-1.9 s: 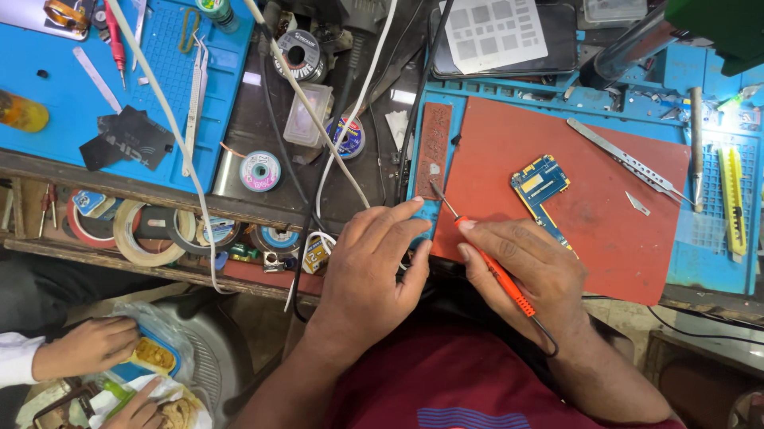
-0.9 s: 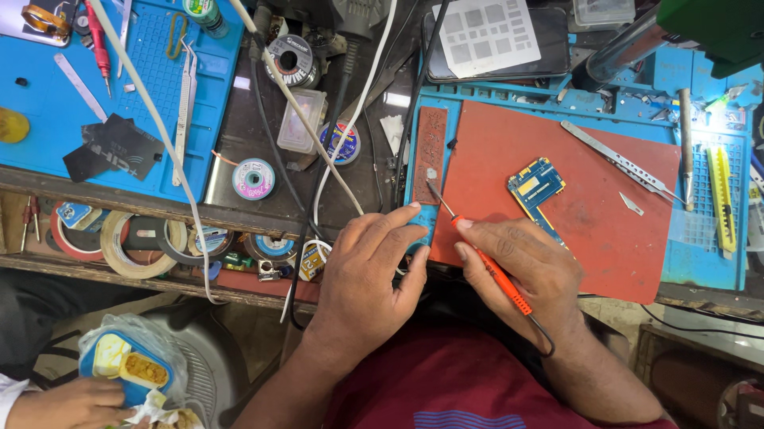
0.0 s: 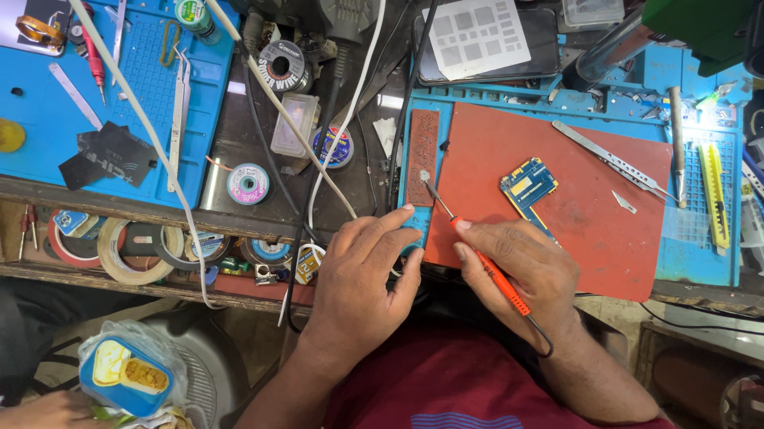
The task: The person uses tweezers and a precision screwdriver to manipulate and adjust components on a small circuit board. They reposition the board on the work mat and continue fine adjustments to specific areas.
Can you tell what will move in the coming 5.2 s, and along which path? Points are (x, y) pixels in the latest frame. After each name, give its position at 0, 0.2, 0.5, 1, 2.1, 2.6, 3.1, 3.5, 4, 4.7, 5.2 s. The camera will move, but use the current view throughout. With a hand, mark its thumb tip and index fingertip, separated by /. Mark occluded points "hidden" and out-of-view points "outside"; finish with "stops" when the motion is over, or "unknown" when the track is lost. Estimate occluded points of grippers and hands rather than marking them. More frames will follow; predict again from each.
orange-handled soldering iron: (485, 261) (486, 261) (568, 276) (625, 266) (623, 260) (617, 263) (617, 263) (626, 257) (623, 258) (633, 251) (636, 249)
left hand: (417, 256)/(414, 234) (417, 256)/(414, 234) (428, 254)/(431, 240) (565, 245)/(561, 144) (560, 238)/(552, 143) (560, 239)/(551, 145) unknown
right hand: (462, 247)/(461, 221) (464, 246)/(465, 221) (555, 257)/(554, 232) (591, 240)/(595, 222) (582, 236)/(587, 216) (580, 240)/(585, 220) (579, 241)/(584, 221) (585, 235)/(591, 216) (587, 233)/(593, 214) (597, 228)/(601, 210) (601, 227)/(605, 209)

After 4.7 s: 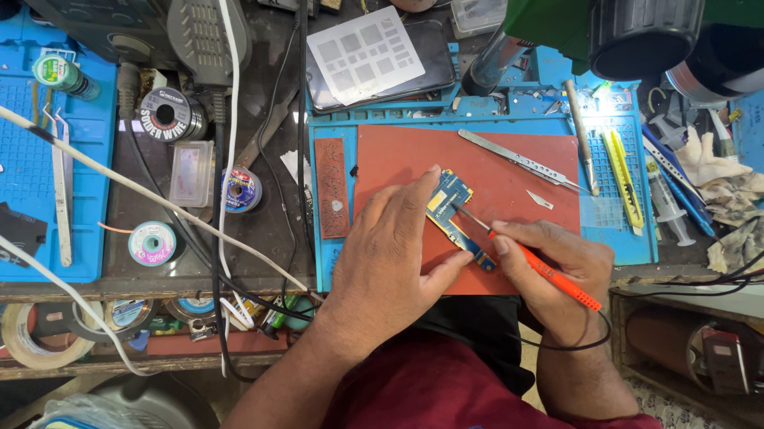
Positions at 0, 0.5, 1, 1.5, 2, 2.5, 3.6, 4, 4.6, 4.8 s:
orange-handled soldering iron: (534, 261) (538, 258) (536, 258) (538, 257) (538, 256) (556, 255) (571, 284) (525, 296) (521, 286) (519, 287)
blue L-shaped circuit board: (445, 207) (447, 207) (447, 207) (447, 207) (448, 207) (449, 209) (461, 231) (451, 216) stops
left hand: (466, 260)/(432, 169) (466, 261)/(433, 170) (467, 261)/(433, 170) (467, 262)/(433, 170) (469, 260)/(435, 169) (471, 261)/(434, 166) (452, 266)/(435, 178) (451, 266)/(418, 178) (450, 260)/(419, 175) (450, 260)/(419, 175)
right hand: (499, 242)/(500, 223) (504, 239)/(505, 221) (504, 235)/(506, 217) (502, 237)/(504, 219) (506, 237)/(507, 219) (522, 237)/(524, 217) (544, 255)/(541, 241) (490, 276)/(495, 254) (483, 270)/(488, 247) (483, 268)/(488, 244)

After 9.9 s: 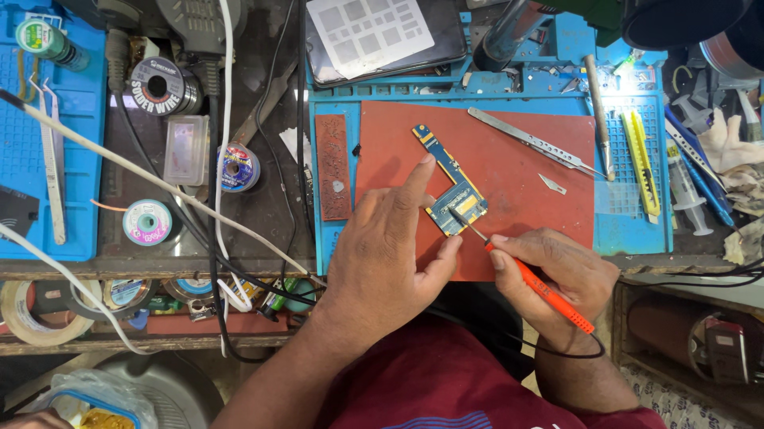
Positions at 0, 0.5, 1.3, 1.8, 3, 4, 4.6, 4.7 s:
orange-handled soldering iron: (528, 276) (526, 277) (532, 274) (538, 269) (546, 266) (580, 268) (569, 273) (573, 269)
blue L-shaped circuit board: (454, 194) (455, 194) (454, 193) hidden (458, 193) (508, 189) (503, 192) (495, 193)
right hand: (491, 248)/(500, 233) (489, 252)/(497, 236) (496, 244)/(505, 229) (502, 241)/(511, 226) (511, 237)/(519, 223) (541, 242)/(555, 227) (539, 245)/(548, 231) (535, 244)/(542, 230)

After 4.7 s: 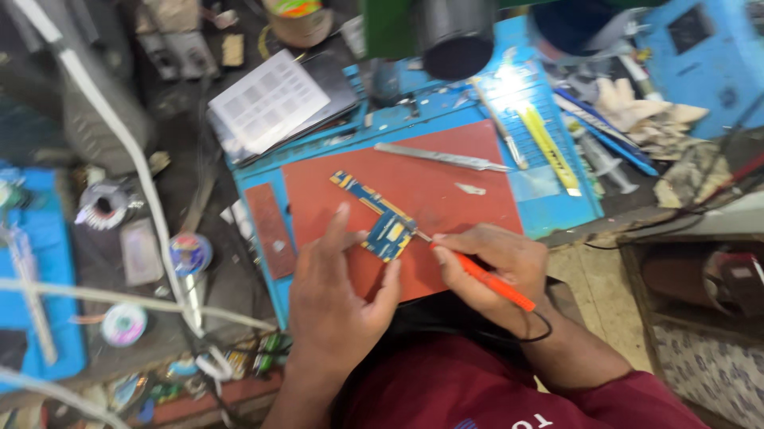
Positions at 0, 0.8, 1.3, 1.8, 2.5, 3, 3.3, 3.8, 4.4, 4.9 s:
orange-handled soldering iron: (474, 269) (464, 279) (467, 278) (463, 279) (465, 275) (465, 276) (466, 275) (465, 277) stops
blue L-shaped circuit board: (386, 224) (374, 231) (376, 229) (375, 229) (375, 229) (373, 230) (372, 230) (371, 231) hidden hidden

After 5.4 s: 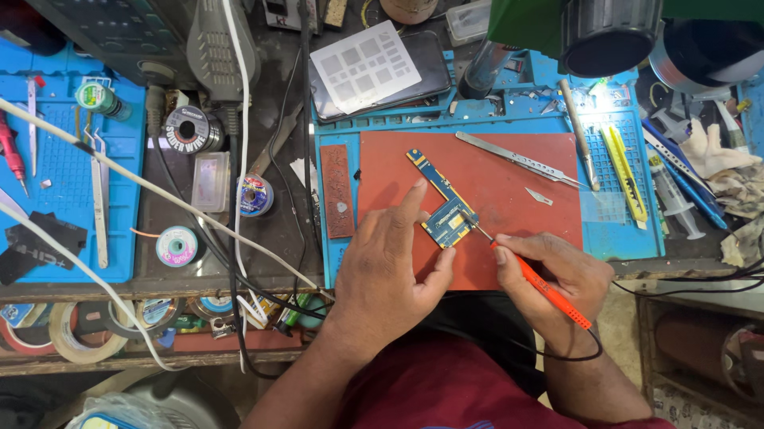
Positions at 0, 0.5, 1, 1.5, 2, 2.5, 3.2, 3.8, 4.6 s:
orange-handled soldering iron: (531, 275) (530, 276) (524, 275) (529, 279) (523, 276) (527, 279) (524, 280) (523, 280) (553, 281)
left hand: (449, 254)/(417, 178) (448, 254)/(418, 179) (447, 255)/(416, 180) (447, 255)/(415, 180) (445, 256)/(422, 208) (444, 258)/(424, 207) (442, 255)/(424, 220) (440, 257)/(415, 233) (442, 257)/(417, 233)
right hand: (500, 249)/(504, 235) (499, 250)/(503, 236) (496, 251)/(501, 238) (498, 252)/(501, 239) (494, 253)/(500, 239) (496, 254)/(499, 240) (492, 254)/(495, 240) (491, 255)/(495, 241) (520, 252)/(518, 239)

